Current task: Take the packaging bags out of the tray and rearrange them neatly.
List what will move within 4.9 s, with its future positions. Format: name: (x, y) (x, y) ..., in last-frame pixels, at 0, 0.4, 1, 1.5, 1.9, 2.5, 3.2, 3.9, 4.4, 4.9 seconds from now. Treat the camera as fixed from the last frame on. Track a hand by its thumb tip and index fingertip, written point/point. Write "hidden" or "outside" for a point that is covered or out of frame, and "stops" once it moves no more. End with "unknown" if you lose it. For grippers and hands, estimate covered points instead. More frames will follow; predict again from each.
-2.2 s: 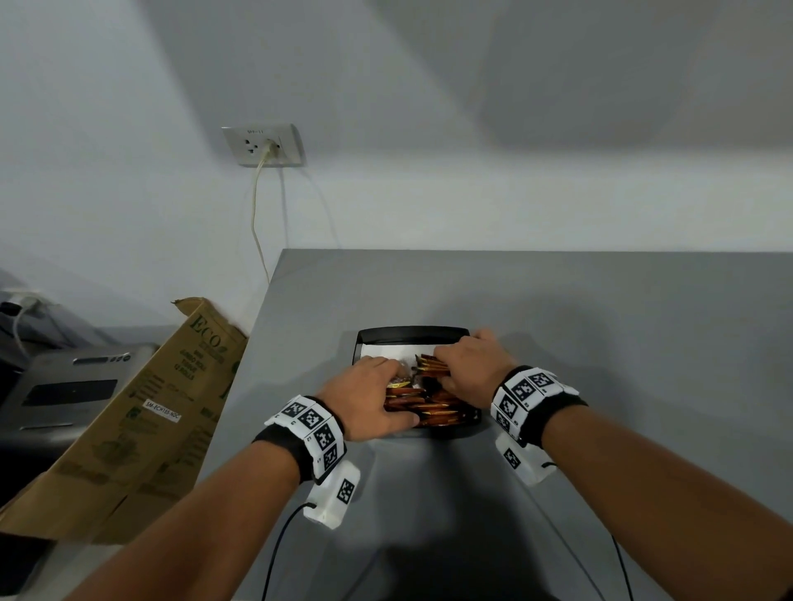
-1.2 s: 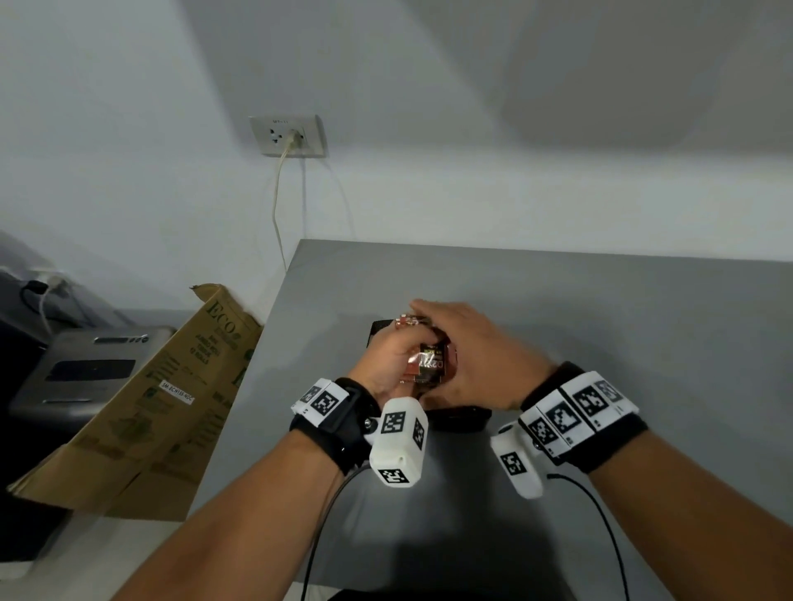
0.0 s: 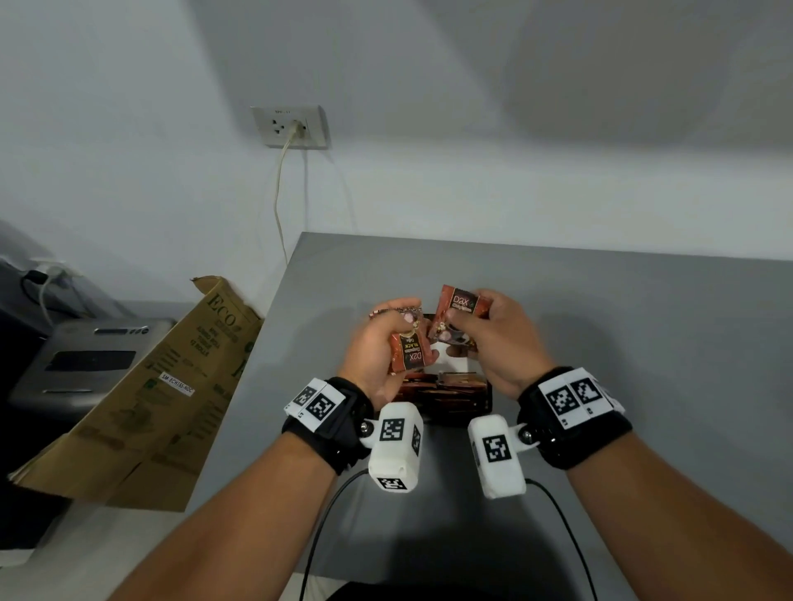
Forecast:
stack of red-orange coffee sachets: (409, 343) (403, 326) (405, 328) (408, 340) (409, 339) (403, 325) (396, 347) (402, 333) (397, 352) (407, 337)
red-orange coffee sachet: (457, 315) (470, 325) (454, 312) (471, 311) (462, 326) (460, 326) (465, 320) (475, 317) (468, 314) (462, 328)
left hand: (413, 328)/(421, 306) (415, 320)/(402, 292) (418, 338)/(425, 307) (407, 330)/(418, 305) (425, 322)/(424, 313) (423, 331)/(412, 298) (405, 297)/(418, 321) (407, 324)/(417, 307) (404, 303)/(415, 327) (413, 318)/(418, 308)
right hand: (446, 313)/(448, 310) (456, 319)/(451, 314) (444, 306)/(450, 300) (466, 303)/(464, 293) (446, 321)/(449, 308) (450, 321)/(449, 307) (455, 315)/(456, 302) (467, 310)/(461, 296) (457, 314)/(462, 305) (452, 319)/(454, 308)

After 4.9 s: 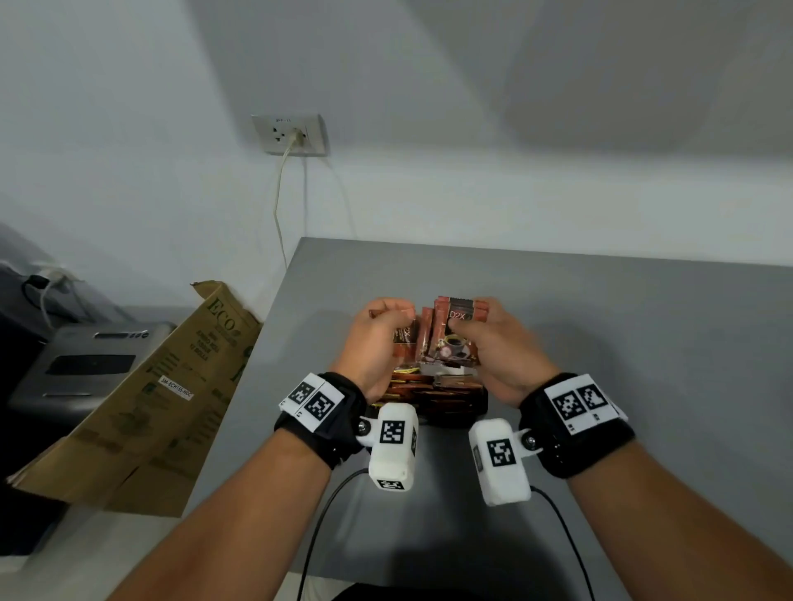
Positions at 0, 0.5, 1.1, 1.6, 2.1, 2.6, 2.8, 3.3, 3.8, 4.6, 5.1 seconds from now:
stack of red-orange coffee sachets: (404, 338) (429, 327) (413, 343) (417, 348) (413, 342) (380, 326) (364, 328) (370, 331) (403, 332) (344, 322) (379, 325)
red-orange coffee sachet: (457, 330) hidden hidden hidden hidden (429, 300) (453, 318) (457, 327) (450, 335) stops
left hand: (410, 320)/(414, 311) (404, 324)/(411, 319) (427, 344)/(429, 312) (436, 356)/(440, 322) (432, 351)/(421, 299) (409, 313)/(387, 290) (382, 318)/(368, 295) (379, 329)/(369, 302) (423, 345)/(408, 297) (361, 330)/(354, 308) (397, 336)/(382, 297)
right hand: (447, 320)/(449, 310) (441, 337)/(441, 305) (410, 391)/(412, 291) (409, 390)/(393, 322) (415, 333)/(417, 290) (450, 292)/(445, 290) (472, 304)/(463, 307) (477, 316)/(465, 320) (421, 314)/(412, 310) (441, 313)/(427, 316) (391, 310)/(382, 304)

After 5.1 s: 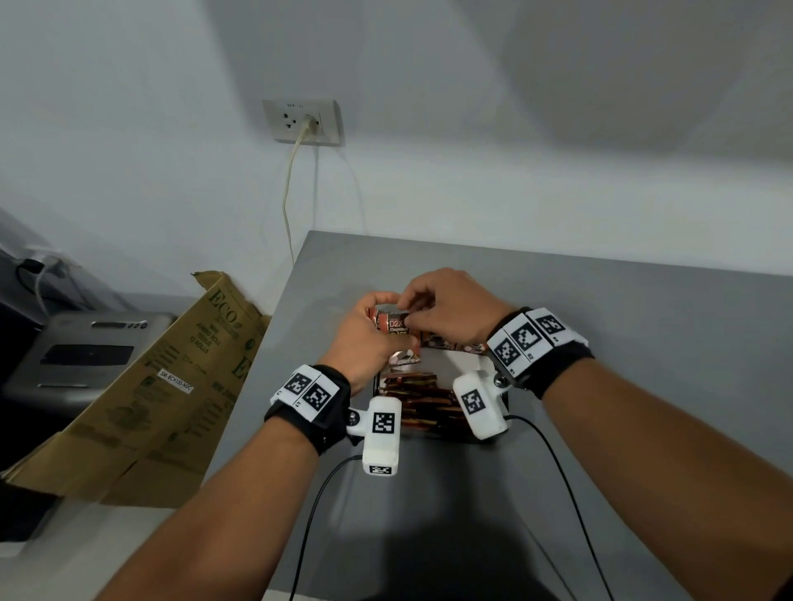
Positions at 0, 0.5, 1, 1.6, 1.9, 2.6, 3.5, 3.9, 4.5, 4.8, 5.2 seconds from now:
stack of red-orange coffee sachets: (395, 335) (333, 326) (334, 331) (378, 323) (339, 323) (340, 331) (361, 327) (358, 333) (424, 325) hidden hidden
left hand: (415, 347)/(400, 303) (354, 328)/(341, 308) (350, 335)/(344, 316) (401, 329)/(378, 299) (360, 325)/(351, 307) (360, 339)/(358, 321) (386, 331)/(378, 311) (385, 339)/(379, 322) (438, 342)/(427, 308) (413, 333)/(412, 316) (404, 343)/(402, 330)
right hand: (410, 320)/(400, 313) (422, 317)/(408, 322) (418, 314)/(408, 319) (403, 309)/(395, 308) (424, 311)/(411, 317) (422, 318)/(411, 320) (468, 323)/(452, 328) (463, 321)/(449, 325) (440, 318)/(434, 308) (500, 318)/(489, 320) (497, 333)/(483, 334)

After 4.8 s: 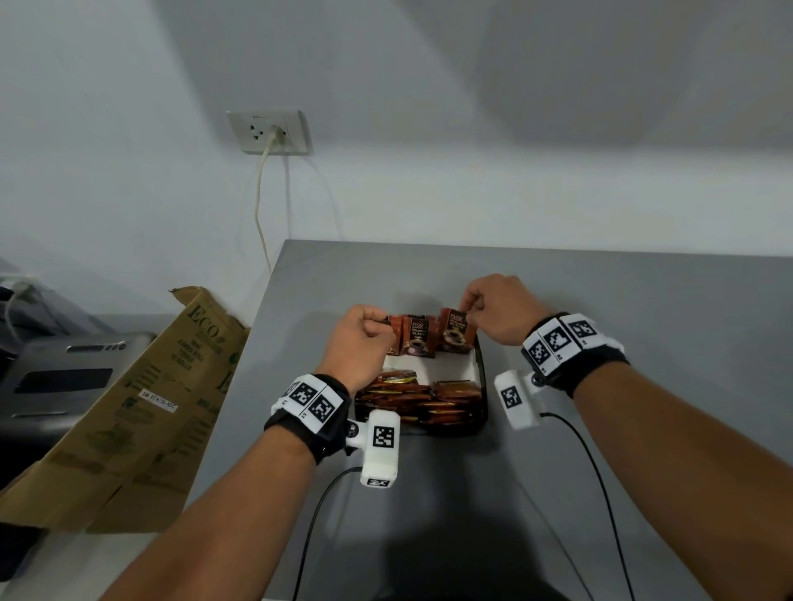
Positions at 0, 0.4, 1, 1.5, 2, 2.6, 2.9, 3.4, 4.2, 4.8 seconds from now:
stack of orange and yellow coffee sachets: hidden hidden hidden (383, 363) (381, 329) (402, 343) (401, 344) (405, 335) (404, 350) (390, 342)
left hand: (390, 332)/(387, 316) (381, 343)/(379, 330) (361, 363)/(371, 339) (352, 369)/(351, 352) (389, 315)/(407, 307) (420, 348)/(430, 329) (415, 352)/(431, 335) (420, 344)/(420, 311) (409, 340)/(409, 307) (400, 340)/(399, 306)
right hand: (473, 312)/(463, 315) (472, 327)/(459, 329) (424, 350)/(419, 338) (395, 373)/(386, 366) (386, 330)/(381, 311) (398, 382)/(382, 307) (399, 378)/(382, 307) (397, 368)/(394, 293) (430, 326)/(425, 315) (447, 322)/(444, 313)

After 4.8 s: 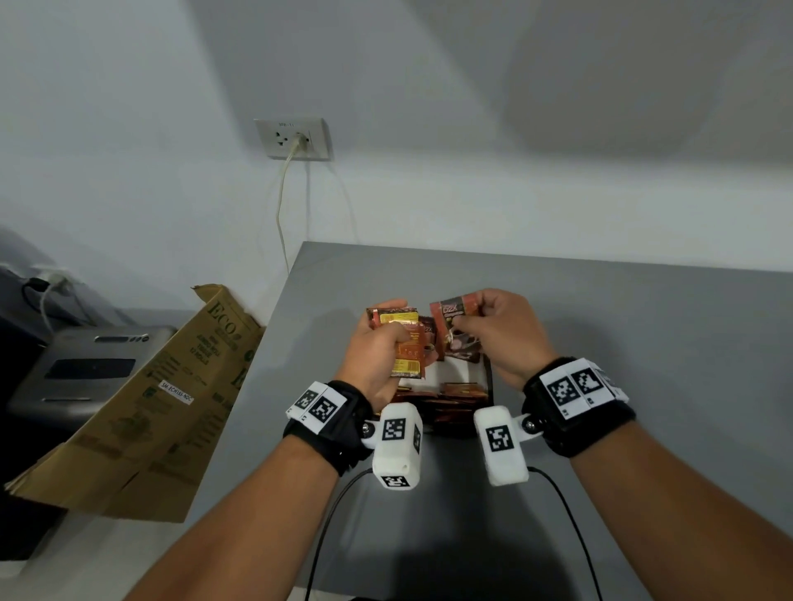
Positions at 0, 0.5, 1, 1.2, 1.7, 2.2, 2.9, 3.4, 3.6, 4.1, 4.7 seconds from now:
stack of orange and yellow coffee sachets: (400, 341) (400, 338) (392, 323) (389, 323) (393, 330) (394, 343) (401, 329) (398, 327) (398, 348) (382, 317) (399, 330)
red-orange coffee sachet: (457, 327) (444, 333) (463, 326) (469, 322) (453, 330) (450, 314) (460, 320) (451, 327) (467, 314) (459, 328) (461, 327)
left hand: (410, 339)/(410, 306) (403, 305)/(413, 305) (425, 344)/(404, 307) (418, 341)/(392, 303) (394, 329)/(401, 303) (403, 306)/(413, 325) (403, 331)/(408, 310) (425, 329)/(412, 312) (395, 298)/(412, 327) (405, 325)/(398, 309) (396, 324)/(404, 319)
right hand: (456, 323)/(453, 314) (436, 327)/(430, 318) (464, 316)/(448, 314) (470, 313)/(456, 314) (451, 323)/(436, 321) (442, 318)/(429, 309) (456, 315)/(444, 306) (447, 321)/(437, 308) (466, 302)/(462, 294) (451, 321)/(444, 308) (460, 329)/(452, 313)

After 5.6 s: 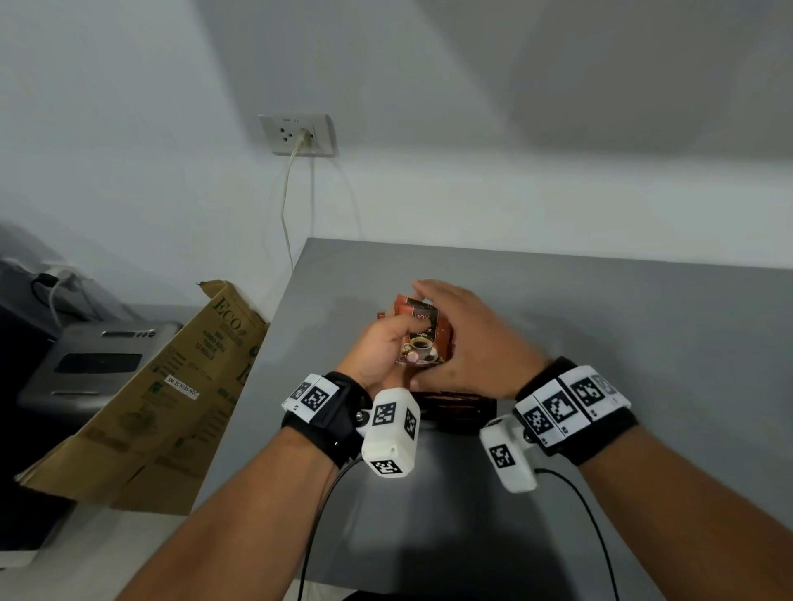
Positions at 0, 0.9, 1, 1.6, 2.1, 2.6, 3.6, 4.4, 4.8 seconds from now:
stack of orange and yellow coffee sachets: (421, 332) (424, 330) (423, 328) (376, 339) (378, 339) (394, 341) (377, 334) (415, 335) (366, 330)
red-orange coffee sachet: hidden hidden hidden (467, 341) (467, 339) (467, 341) (467, 342) (466, 358) (466, 358)
left hand: (430, 327)/(446, 321) (443, 340)/(433, 299) (441, 331)/(429, 295) (393, 338)/(391, 316) (395, 341)/(400, 328) (409, 351)/(408, 323) (394, 342)/(390, 326) (438, 351)/(422, 315) (389, 338)/(379, 322)
right hand: (411, 379)/(414, 284) (449, 314)/(436, 299) (450, 311)/(439, 305) (484, 333)/(472, 332) (481, 333)/(470, 332) (482, 323)/(472, 318) (485, 338)/(467, 336) (437, 327)/(428, 319) (453, 326)/(435, 331)

